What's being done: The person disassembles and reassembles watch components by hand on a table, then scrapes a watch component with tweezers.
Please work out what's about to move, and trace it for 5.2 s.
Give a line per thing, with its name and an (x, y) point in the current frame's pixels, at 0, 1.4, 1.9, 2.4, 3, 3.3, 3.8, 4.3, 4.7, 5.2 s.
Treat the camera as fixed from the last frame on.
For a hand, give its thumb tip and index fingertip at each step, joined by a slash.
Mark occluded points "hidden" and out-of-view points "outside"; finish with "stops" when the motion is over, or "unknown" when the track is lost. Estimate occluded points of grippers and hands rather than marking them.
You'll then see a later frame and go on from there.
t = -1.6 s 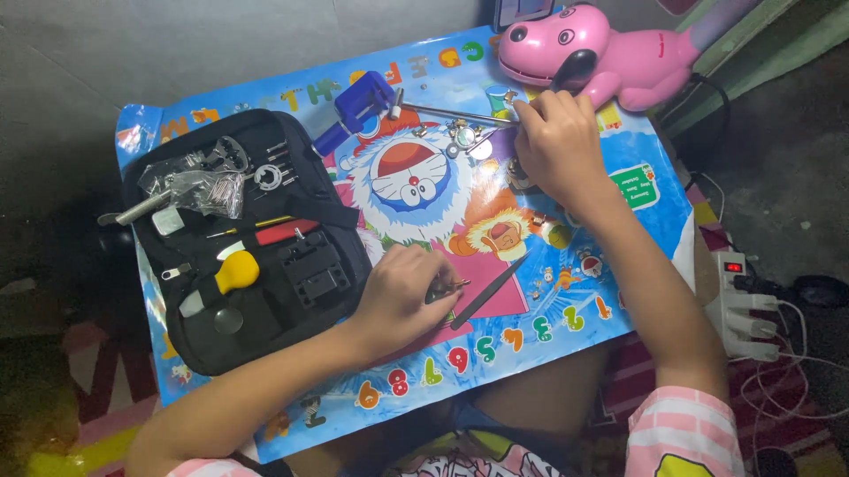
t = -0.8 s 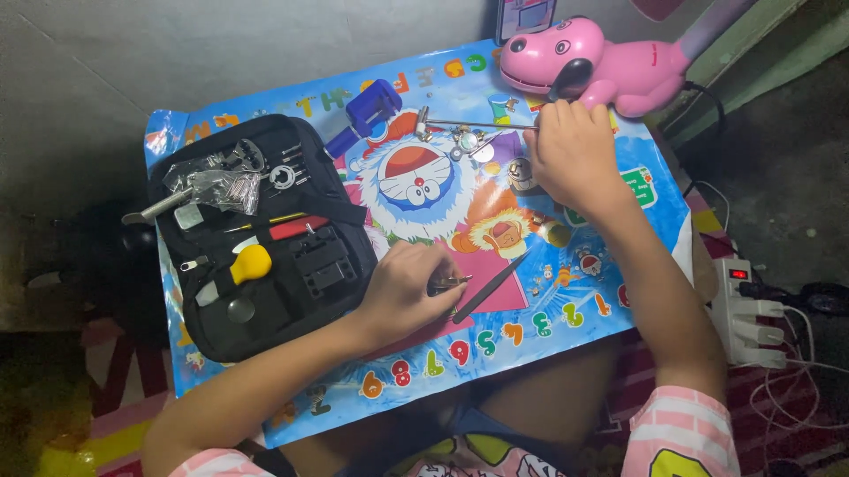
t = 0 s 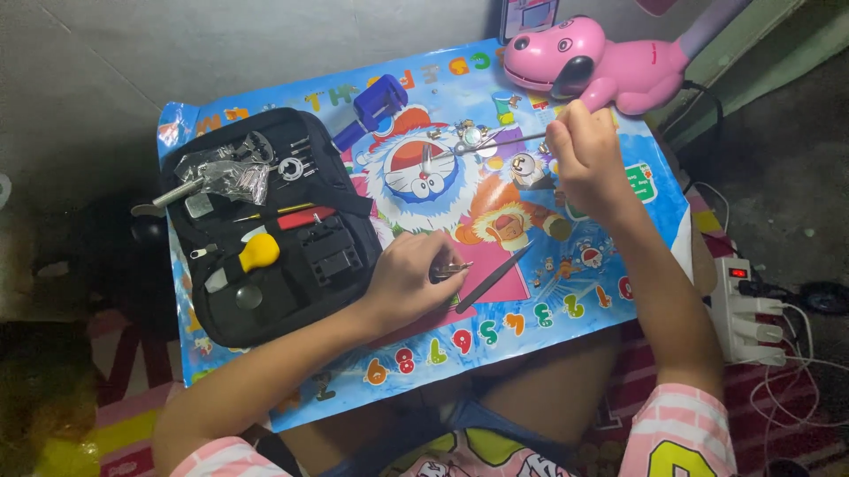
small metal watchmaker's hammer: (494, 144) (435, 175) (429, 178) (455, 168) (540, 252) (520, 291) (517, 290) (526, 293) (514, 290) (532, 281)
right hand: (551, 121)/(555, 143) (447, 191)/(447, 170) (472, 185)/(453, 169) (491, 180)/(480, 174) (556, 273)/(546, 266) (539, 307)/(531, 304) (533, 307)/(523, 292) (542, 313)/(533, 295) (531, 311)/(524, 295) (539, 298)/(542, 288)

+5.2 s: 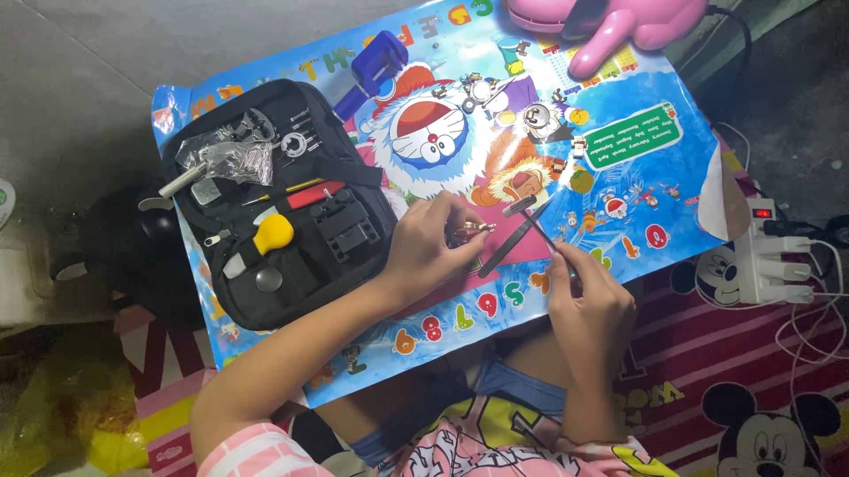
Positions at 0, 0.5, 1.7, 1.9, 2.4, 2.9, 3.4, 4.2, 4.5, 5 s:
small metal watchmaker's hammer: (547, 240) (532, 139) (468, 122) (457, 133) (468, 105) (482, 75) (467, 113) (493, 106) stops
rose-gold wristwatch: (464, 232) (461, 235) (457, 230) (456, 232) (457, 234) (456, 233) (455, 231) (441, 199) stops
left hand: (485, 232)/(459, 228) (486, 233)/(465, 229) (483, 231)/(462, 228) (483, 230)/(460, 228) (480, 234)/(459, 230) (478, 235)/(470, 220) (481, 228)/(467, 224) (465, 205)/(427, 208) (465, 200)/(424, 205) (457, 196)/(417, 200)
right hand: (555, 256)/(557, 246) (554, 152)/(557, 148) (491, 135)/(495, 139) (483, 136)/(483, 143) (491, 106)/(491, 116) (508, 86)/(507, 84) (490, 119)/(491, 129) (454, 199)/(437, 181) (467, 176)/(447, 179) (461, 183)/(449, 181)

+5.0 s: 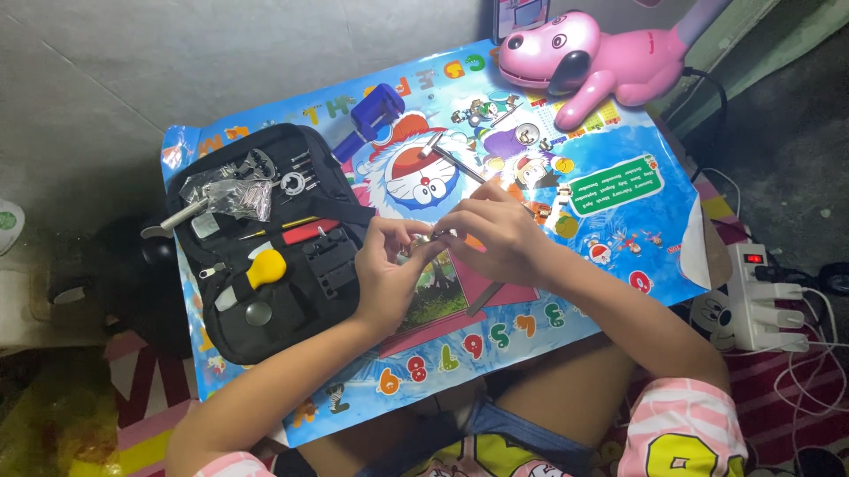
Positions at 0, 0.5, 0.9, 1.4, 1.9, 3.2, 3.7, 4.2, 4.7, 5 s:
rose-gold wristwatch: (427, 240) (434, 237) (448, 235) (439, 234) (441, 232) (458, 228) (463, 230) (474, 220) (463, 231) (469, 221)
left hand: (445, 241)/(406, 244) (452, 246)/(419, 240) (451, 248)/(430, 236) (442, 242)/(425, 236) (443, 242)/(423, 235) (444, 241)/(432, 232) (446, 243)/(427, 232) (438, 242)/(429, 237) stops
right hand: (449, 230)/(437, 228) (453, 220)/(444, 218) (470, 202)/(454, 203) (443, 243)/(438, 232) (451, 242)/(445, 231) (472, 204)/(463, 204) (474, 204)/(466, 210) (480, 189)/(475, 200) (469, 204)/(469, 213) (476, 195)/(475, 196)

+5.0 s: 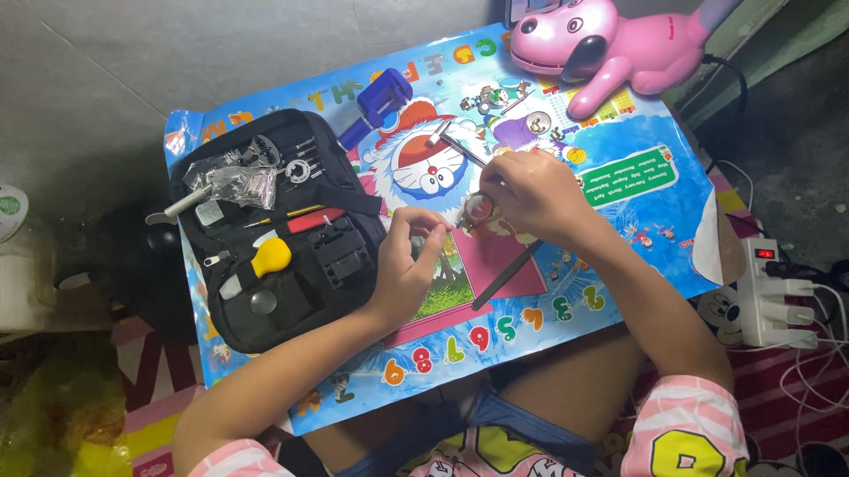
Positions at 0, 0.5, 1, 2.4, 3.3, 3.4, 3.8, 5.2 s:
left hand: (442, 227)/(439, 226) (442, 227)/(438, 225) (443, 226)/(437, 221) (443, 227)/(437, 222) (446, 230)/(439, 225) (448, 230)/(441, 225) (448, 231)/(441, 226) (503, 374)/(506, 386)
right hand: (487, 182)/(486, 182) (496, 171)/(496, 174) (496, 173)/(493, 168) (482, 222)/(487, 205) (489, 228)/(488, 209) (490, 227)/(490, 205) (486, 226)/(490, 207) (466, 228)/(466, 210)

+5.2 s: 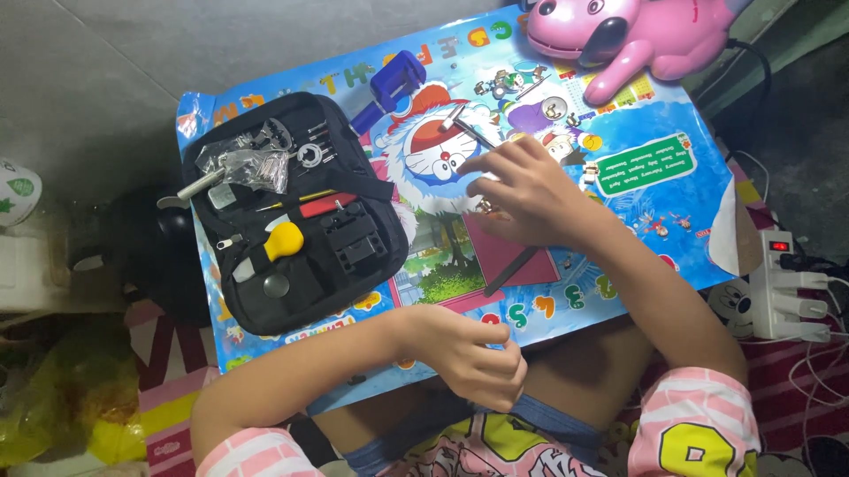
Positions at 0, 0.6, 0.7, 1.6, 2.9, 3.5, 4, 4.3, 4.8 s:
left hand: (511, 361)/(515, 373) (511, 367)/(508, 378) (512, 366)/(507, 379) (512, 362)/(510, 377) (523, 358)/(521, 360) (526, 377)/(512, 361) (517, 377)/(507, 359) (523, 367)/(506, 357) (517, 371)/(506, 371)
right hand: (476, 214)/(478, 196) (456, 213)/(438, 192) (452, 206)/(438, 189) (375, 264)/(336, 208) (348, 270)/(331, 232) (351, 265)/(343, 231) (351, 261)/(340, 237) (393, 206)/(367, 186) (432, 211)/(437, 208)

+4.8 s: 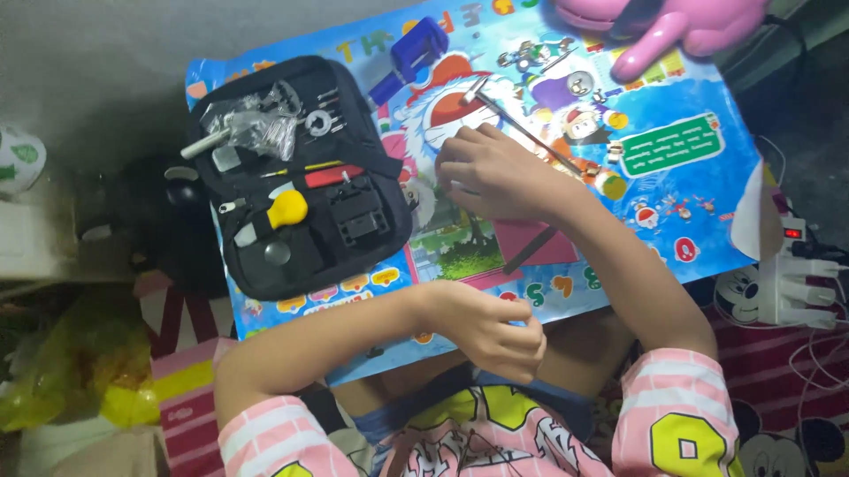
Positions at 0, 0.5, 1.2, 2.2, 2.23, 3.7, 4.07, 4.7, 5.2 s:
rose-gold wristwatch: (519, 174) (519, 174) (519, 174) (465, 208) (462, 212) (475, 201) stops
left hand: (534, 350)/(523, 349) (535, 347)/(521, 350) (515, 260)/(509, 243) (488, 214)/(480, 207) (482, 210)/(478, 207) (476, 203)/(482, 193) stops
right hand: (449, 188)/(454, 185) (487, 192)/(466, 174) (593, 144)/(610, 123) (483, 204)/(469, 186) (488, 200)/(472, 178) (651, 100)/(660, 92) (639, 116)/(643, 112) (627, 149)/(620, 136) (593, 191)/(594, 172)

